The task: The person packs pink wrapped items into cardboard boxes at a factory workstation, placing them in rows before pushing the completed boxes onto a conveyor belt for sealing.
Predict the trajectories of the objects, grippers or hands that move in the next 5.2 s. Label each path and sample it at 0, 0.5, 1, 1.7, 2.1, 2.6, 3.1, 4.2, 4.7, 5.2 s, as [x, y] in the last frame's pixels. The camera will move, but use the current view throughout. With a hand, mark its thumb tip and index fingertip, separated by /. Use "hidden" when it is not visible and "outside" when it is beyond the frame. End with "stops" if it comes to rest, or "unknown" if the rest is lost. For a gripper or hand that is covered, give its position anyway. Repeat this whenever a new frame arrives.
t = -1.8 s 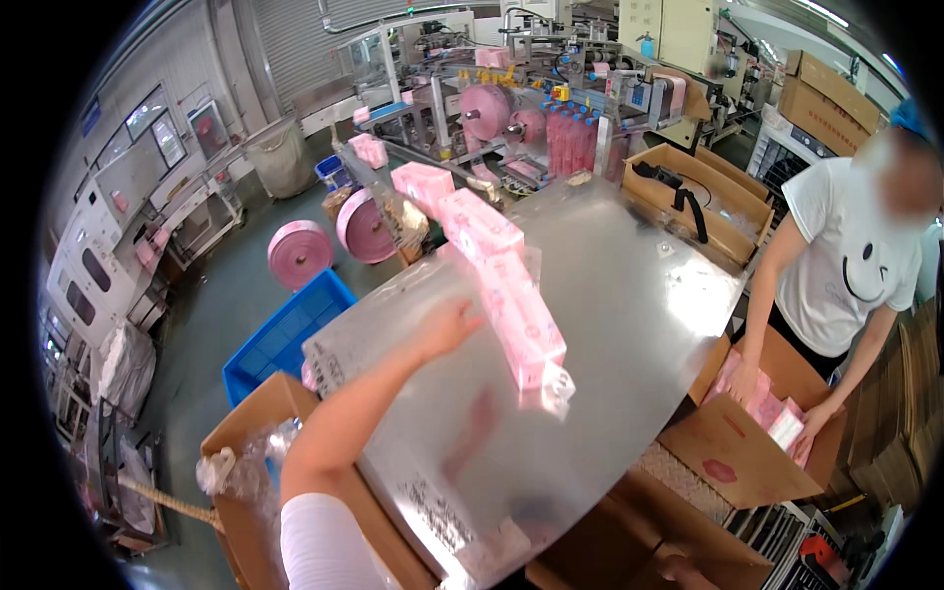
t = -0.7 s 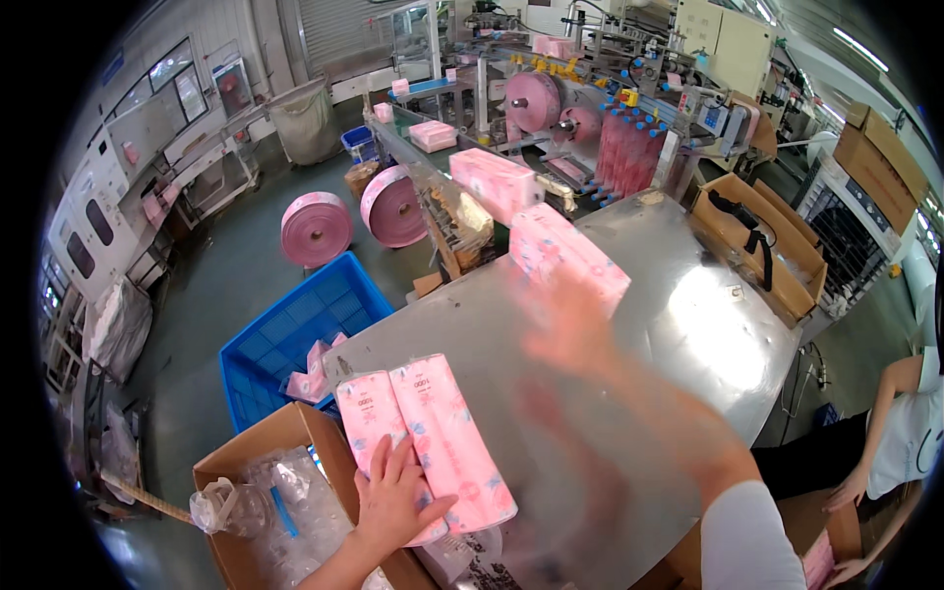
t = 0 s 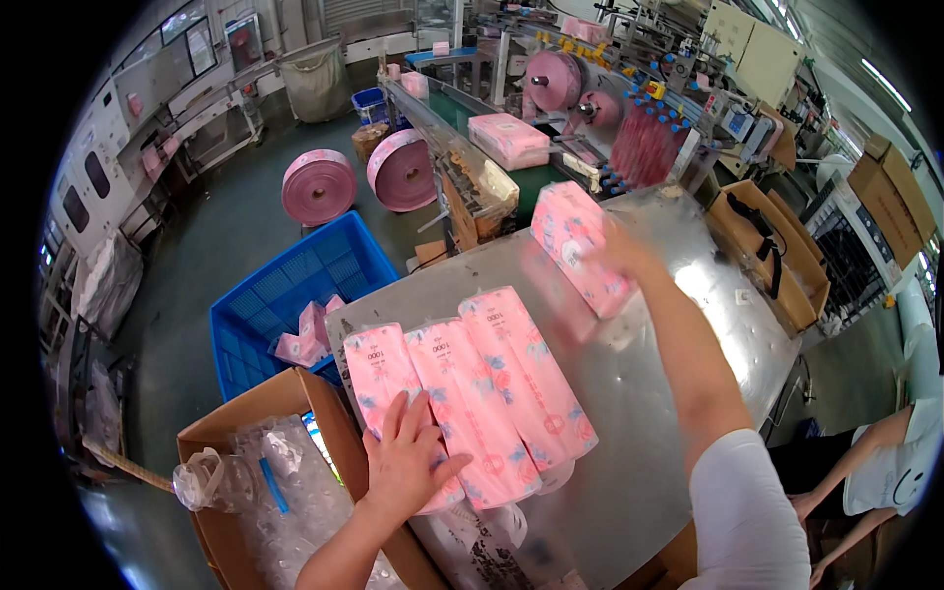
pink tissue pack: [395, 413] [390, 411] [396, 413] [563, 459] [652, 548] [659, 561] [602, 557] hidden hidden hidden
pink tissue pack: [469, 413] [458, 415] [464, 419] [590, 465] [666, 577] [657, 578] [613, 574] hidden hidden hidden
pink tissue pack: [527, 376] [527, 376] [528, 390] [751, 498] outside outside outside hidden hidden hidden
pink tissue pack: [583, 248] [587, 387] [590, 387] [737, 487] outside outside outside hidden hidden hidden
pink tissue pack: [509, 140] [509, 140] [633, 311] [779, 489] outside outside outside hidden hidden hidden
pink tissue pack: hidden hidden hidden hidden hidden [696, 285] [696, 285] [570, 267] [388, 417] [379, 414]
pink tissue pack: hidden hidden hidden [601, 273] [601, 273] [601, 273] [601, 273] [632, 364] [472, 424] [469, 421]
pink tissue pack: hidden hidden hidden hidden hidden hidden hidden [542, 160] [581, 250] [520, 410]
left hand: [467, 466]/[434, 444] [391, 430]/[367, 394] [393, 424]/[385, 407] [493, 425]/[504, 419] [623, 589]/[628, 574] outside/[650, 588] [640, 564]/[652, 538] [576, 304]/[567, 297] [469, 468]/[437, 449] [470, 456]/[443, 444]
right hand: [595, 260]/[611, 214] [601, 323]/[608, 280] [632, 350]/[660, 289] [785, 466]/[764, 463] outside outside [673, 580]/[690, 574] [641, 411]/[668, 353] [562, 293]/[575, 241] [555, 425]/[551, 374]

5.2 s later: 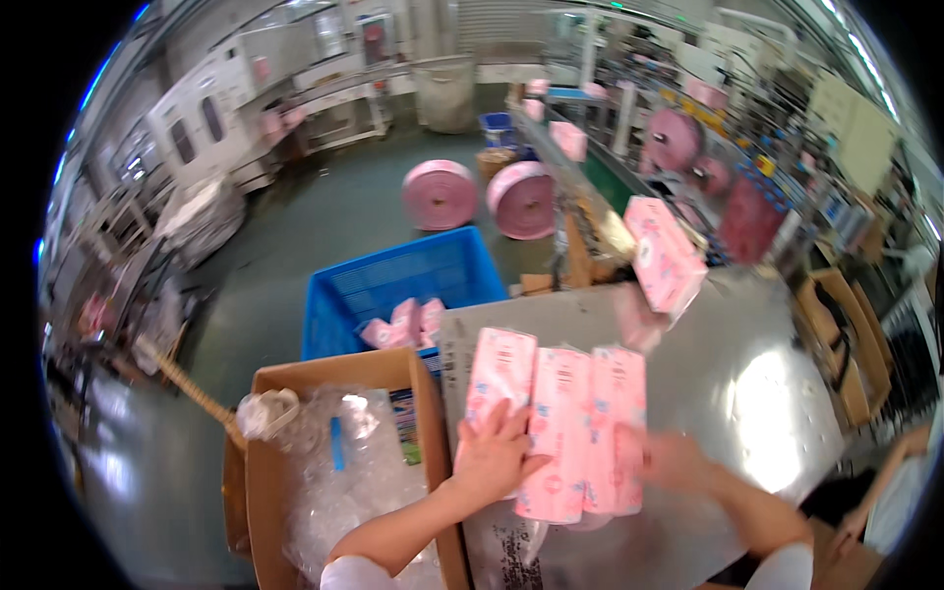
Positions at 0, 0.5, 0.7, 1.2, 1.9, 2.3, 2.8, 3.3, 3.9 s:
pink tissue pack: [496, 398] [516, 389] [510, 397] [510, 409] [556, 437] [733, 583] outside outside outside
pink tissue pack: [556, 434] [564, 421] [554, 430] [559, 439] [577, 456] outside outside outside outside
pink tissue pack: [615, 429] [632, 433] [632, 433] [627, 440] [643, 487] outside outside outside outside
pink tissue pack: [664, 254] [681, 377] [674, 444] [677, 448] [696, 505] hidden outside outside outside
pink tissue pack: [568, 140] [568, 140] [568, 140] [690, 293] [759, 507] hidden hidden hidden hidden
left hand: [552, 461]/[529, 445] [552, 450]/[526, 437] [538, 455]/[524, 435] [503, 430]/[496, 413] [538, 417]/[540, 421] outside/[668, 586] outside outside outside
right hand: [632, 456]/[642, 412] [676, 405]/[704, 354] [671, 473]/[688, 423] [688, 300]/[714, 273] [737, 501]/[720, 499] unknown

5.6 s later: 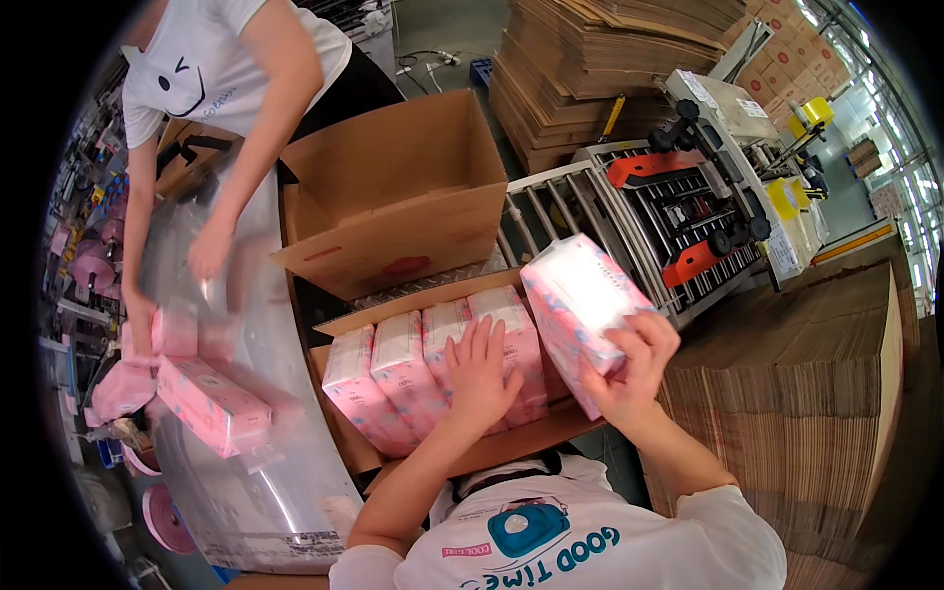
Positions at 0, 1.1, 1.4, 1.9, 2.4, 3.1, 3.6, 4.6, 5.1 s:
pink tissue pack: [363, 389] [380, 398] [377, 396] [377, 396] hidden hidden hidden hidden hidden
pink tissue pack: [456, 354] [464, 371] [464, 371] [464, 371] [464, 371] hidden hidden hidden hidden
pink tissue pack: [587, 317] [551, 343] [551, 343] [551, 343] [551, 343] hidden hidden hidden hidden
brown cardboard box: [457, 383] [457, 383] [468, 372] [549, 330] [548, 322] [564, 322] [636, 225] [725, 207] [725, 207]
brown cardboard box: hidden hidden hidden hidden hidden [893, 359] [893, 359] [886, 387] [912, 412]
left hand: [517, 368]/[502, 331] [419, 377]/[392, 351] [479, 405]/[464, 379] [486, 387]/[459, 350] [500, 381]/[492, 343] [503, 361]/[489, 325] [536, 281]/[496, 271] [544, 316]/[534, 302] [477, 377]/[473, 368]
right hand: [585, 356]/[609, 333] [569, 317]/[578, 288] [606, 320]/[618, 330] [603, 314]/[616, 322] [635, 385]/[616, 321] [643, 341]/[669, 342] [629, 241]/[644, 209] [870, 369]/[881, 350] unknown

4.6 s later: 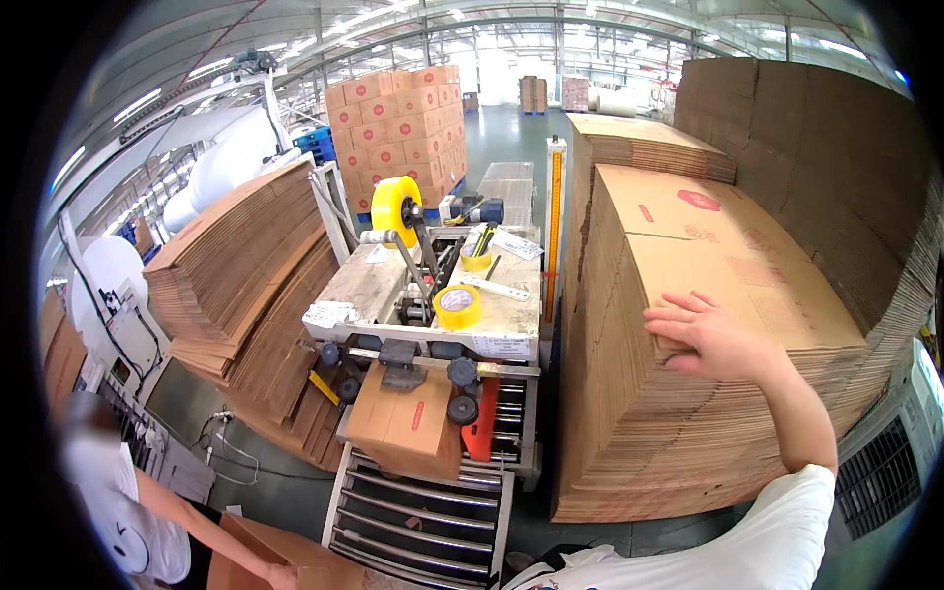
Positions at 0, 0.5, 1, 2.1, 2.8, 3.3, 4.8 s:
brown cardboard box: [723, 258] [775, 218] [490, 531] outside outside outside outside
left hand: [442, 583]/[430, 578] outside unknown
right hand: [668, 366]/[657, 333] [781, 204]/[789, 204] unknown

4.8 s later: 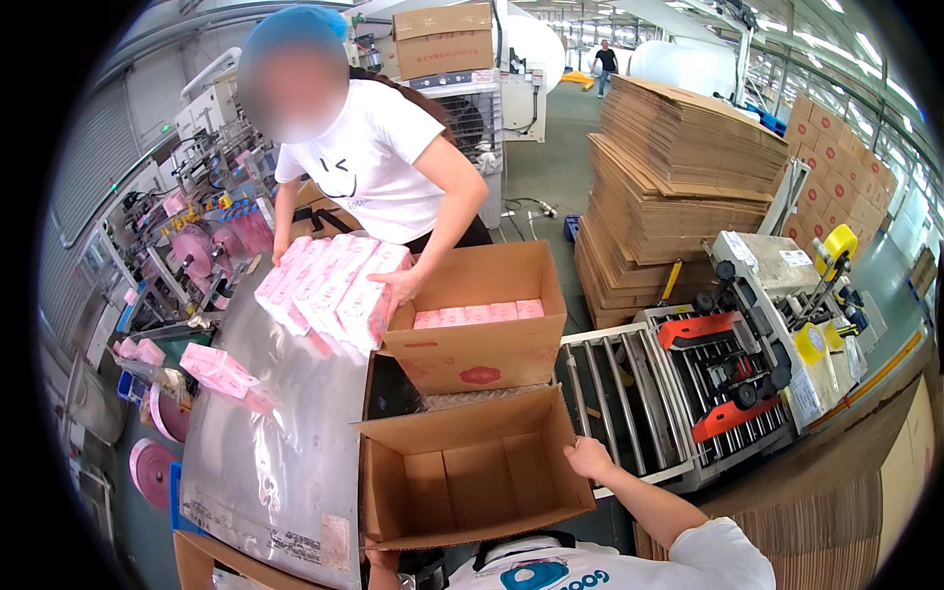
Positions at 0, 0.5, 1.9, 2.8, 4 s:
pink tissue pack: [150, 351] [150, 351] [176, 398] [160, 492] [168, 506]
pink tissue pack: [217, 369] [217, 369] [263, 389] [219, 479] [212, 497]
pink tissue pack: hidden [122, 366] [122, 366] [188, 427] [240, 468]
left hand: [364, 526]/[380, 514] [324, 531]/[297, 530] [211, 393]/[210, 396] [237, 508]/[227, 511] [198, 531]/[191, 531]
right hand: [568, 448]/[575, 452] [567, 442]/[568, 433] [258, 405]/[248, 362] [245, 436]/[232, 399] [230, 405]/[218, 371]

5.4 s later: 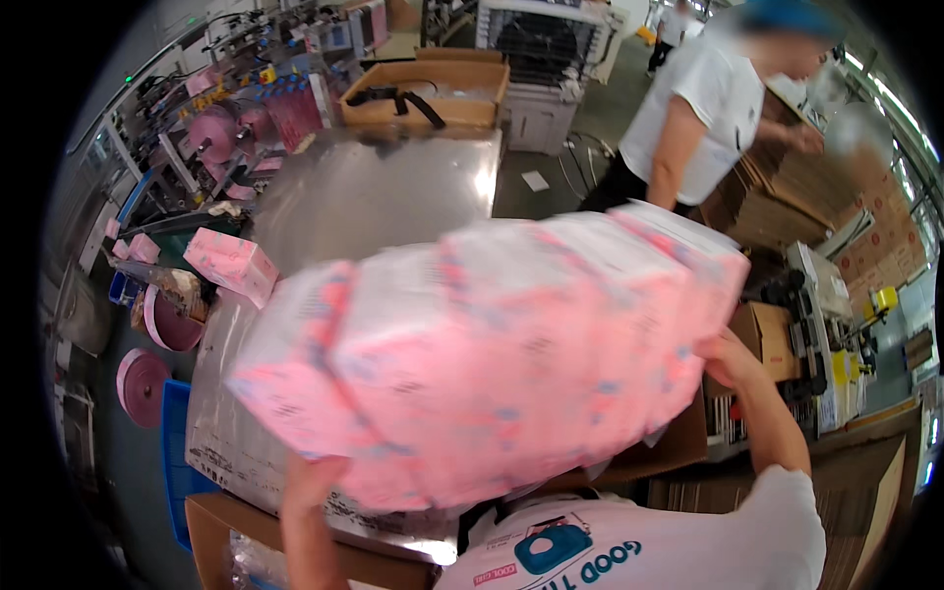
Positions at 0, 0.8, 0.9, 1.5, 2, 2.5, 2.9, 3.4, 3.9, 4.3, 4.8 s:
pink tissue pack: [317, 376] [507, 412] [502, 420] [505, 426] [505, 426] [505, 426] [505, 426] [505, 426] [505, 426] [505, 426] hidden
pink tissue pack: [413, 369] [546, 416] [539, 420] stops
pink tissue pack: [524, 347] [586, 414] [575, 417] [569, 427] stops
pink tissue pack: [619, 324] [627, 405] [611, 409] [598, 426] stops
pink tissue pack: [686, 302] [659, 397] [643, 402] [626, 425] stops
pink tissue pack: [230, 263] [230, 263] [230, 263] [230, 263] [230, 263] [230, 263] [230, 263] [230, 263] [386, 323] [377, 332] [394, 341]
small clear plastic packet: hidden hidden hidden hidden outside [298, 575] [555, 405] [366, 451] stops
small clear plastic packet: hidden hidden hidden hidden hidden hidden hidden hidden [256, 567] [531, 457] hidden
left hand: [344, 456]/[333, 412] [546, 437]/[538, 400] [538, 421]/[530, 389] [315, 524]/[284, 521] outside [276, 585]/[272, 576] [565, 410]/[559, 403] [275, 558]/[271, 540] [262, 568]/[250, 565] [536, 466]/[532, 443] [511, 470]/[489, 425]
right hand: [693, 349]/[671, 312] [603, 432]/[626, 394] [589, 412]/[612, 381] [611, 438]/[608, 426] [558, 400]/[558, 393] [550, 415]/[546, 406] [613, 388]/[606, 373] [584, 377]/[576, 362] [389, 367]/[373, 304] [396, 370]/[366, 320] [396, 379]/[368, 333]

